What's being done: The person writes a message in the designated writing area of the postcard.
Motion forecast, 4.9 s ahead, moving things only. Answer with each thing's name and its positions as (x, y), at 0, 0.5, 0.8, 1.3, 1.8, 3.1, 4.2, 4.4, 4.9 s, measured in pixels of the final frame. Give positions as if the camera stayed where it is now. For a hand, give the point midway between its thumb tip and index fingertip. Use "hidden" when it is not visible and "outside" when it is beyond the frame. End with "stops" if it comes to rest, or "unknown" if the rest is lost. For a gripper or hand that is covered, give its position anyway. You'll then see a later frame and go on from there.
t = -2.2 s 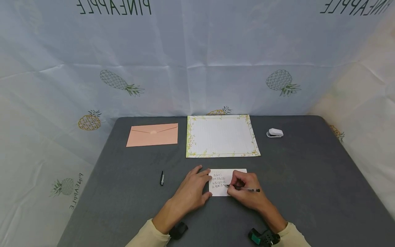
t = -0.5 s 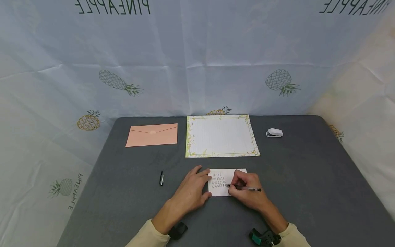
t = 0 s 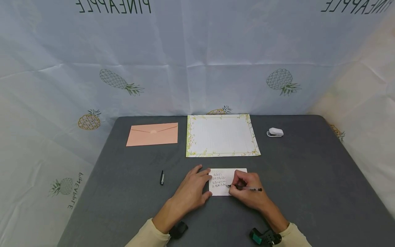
clear pen with black grip: (244, 188) (246, 187) (246, 188) (247, 187) (248, 187) (251, 184) (256, 181) (266, 179) (280, 181)
right hand: (235, 190) (236, 189) (236, 190) (237, 189) (238, 189) (239, 184) (244, 181) (253, 178) (267, 181)

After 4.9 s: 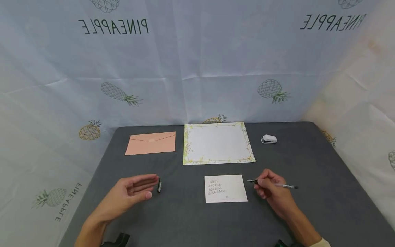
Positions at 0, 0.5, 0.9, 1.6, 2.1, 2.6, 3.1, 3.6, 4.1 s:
clear pen with black grip: (272, 184) (257, 184) (251, 184) (249, 186) (252, 188) (248, 194) (239, 201) (237, 203) (234, 205)
black and clear pen cap: (159, 185) (159, 185) (159, 185) (161, 182) (174, 185) (196, 196) (207, 199) (211, 203) (211, 206)
left hand: (152, 185) (148, 186) (154, 186) (160, 189) (175, 191) (196, 202) (208, 206) (211, 210) (213, 212)
right hand: (260, 184) (245, 186) (240, 187) (238, 189) (241, 191) (236, 197) (228, 204) (224, 207) (221, 209)

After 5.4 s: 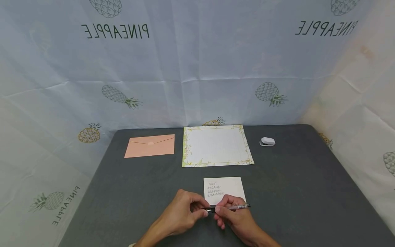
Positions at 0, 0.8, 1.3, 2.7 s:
clear pen with black grip: (228, 208) (227, 208) (230, 210) (217, 220)
black and clear pen cap: (208, 209) (207, 209) (208, 210) (212, 197)
left hand: (209, 216) (209, 216) (209, 215) (213, 195)

